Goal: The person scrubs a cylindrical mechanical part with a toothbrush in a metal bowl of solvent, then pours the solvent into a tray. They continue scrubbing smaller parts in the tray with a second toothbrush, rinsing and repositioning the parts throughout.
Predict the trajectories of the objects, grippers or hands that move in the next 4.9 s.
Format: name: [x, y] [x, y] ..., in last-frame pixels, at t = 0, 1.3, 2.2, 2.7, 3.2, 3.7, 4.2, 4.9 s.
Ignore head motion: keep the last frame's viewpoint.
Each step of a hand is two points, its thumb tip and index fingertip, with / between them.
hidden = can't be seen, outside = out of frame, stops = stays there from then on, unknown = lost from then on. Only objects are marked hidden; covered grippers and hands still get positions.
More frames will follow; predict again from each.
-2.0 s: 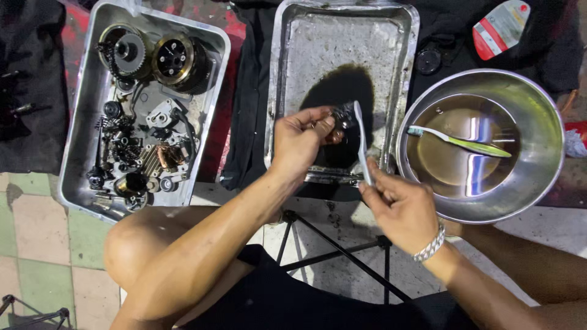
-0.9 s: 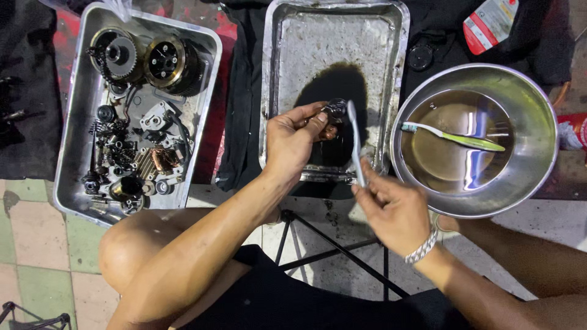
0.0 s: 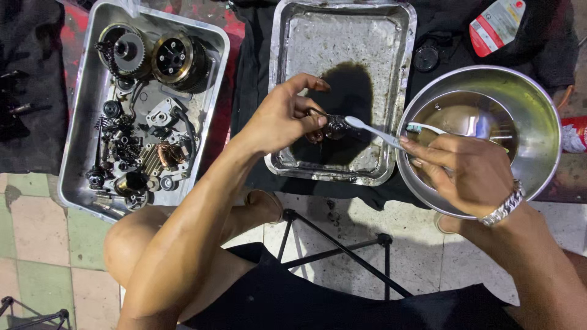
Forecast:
pale gray-white toothbrush: [383, 136] [368, 132] [365, 128] [355, 141] [361, 136] [350, 147] [351, 134] [355, 134]
small dark metal engine part: [334, 126] [334, 126] [330, 92] [331, 95] [336, 105] [329, 108] [341, 102] [336, 100]
left hand: [325, 123]/[330, 91] [325, 119]/[331, 90] [329, 108]/[328, 79] [332, 112]/[331, 84] [334, 118]/[330, 93] [331, 121]/[327, 96] [337, 111]/[338, 93] [335, 116]/[332, 90]
right hand: [415, 160]/[401, 147] [400, 165]/[385, 146] [372, 167]/[373, 137] [364, 178]/[364, 149] [365, 172]/[367, 142] [357, 181]/[356, 150] [352, 175]/[358, 143] [357, 174]/[361, 149]

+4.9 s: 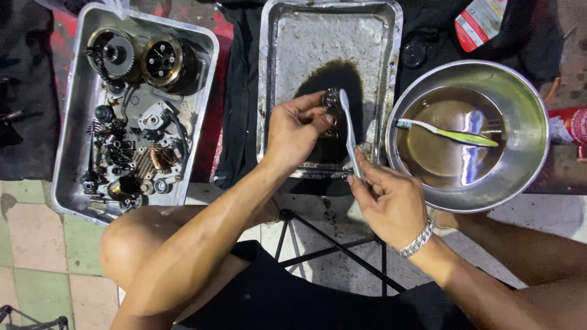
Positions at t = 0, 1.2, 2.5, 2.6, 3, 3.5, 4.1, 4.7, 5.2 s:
small dark metal engine part: [332, 105] [326, 138] [336, 111] [330, 100] [328, 102] [334, 103] [333, 94] [326, 93] [333, 106]
left hand: [332, 120]/[328, 95] [311, 145]/[330, 125] [327, 123]/[325, 98] [327, 117]/[324, 94] [326, 113]/[324, 95] [329, 123]/[329, 94] [323, 124]/[327, 83] [319, 88]/[322, 92] [331, 104]/[335, 104]
right hand: [353, 177]/[357, 152] [382, 169]/[370, 152] [368, 174]/[367, 144] [364, 177]/[365, 147] [358, 183]/[356, 154] [360, 183]/[356, 153] [365, 184]/[358, 155] [369, 181]/[364, 151] [362, 180]/[364, 149]

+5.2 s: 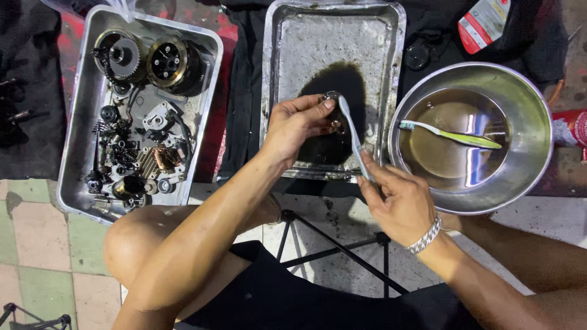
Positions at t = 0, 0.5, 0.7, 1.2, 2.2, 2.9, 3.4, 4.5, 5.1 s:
pale gray-white toothbrush: [355, 141] [355, 142] [357, 143] [364, 139] [363, 138] [347, 148] [340, 153] [335, 158] [356, 143]
small dark metal engine part: [334, 108] [328, 109] [321, 118] [319, 119] [334, 118] [322, 126] [320, 126] [321, 132] [317, 132]
left hand: [331, 106]/[335, 106] [333, 122]/[332, 101] [332, 127]/[333, 92] [326, 129]/[329, 88] [320, 104]/[331, 101] [313, 122]/[314, 115] [314, 123]/[314, 117] [317, 135]/[314, 126] [310, 133]/[320, 126]
right hand: [362, 181]/[364, 150] [366, 178]/[362, 150] [376, 173]/[366, 148] [389, 165]/[376, 146] [374, 172]/[373, 143] [354, 177]/[352, 154] [350, 180]/[347, 159] [338, 187]/[341, 165] [386, 157]/[368, 135]

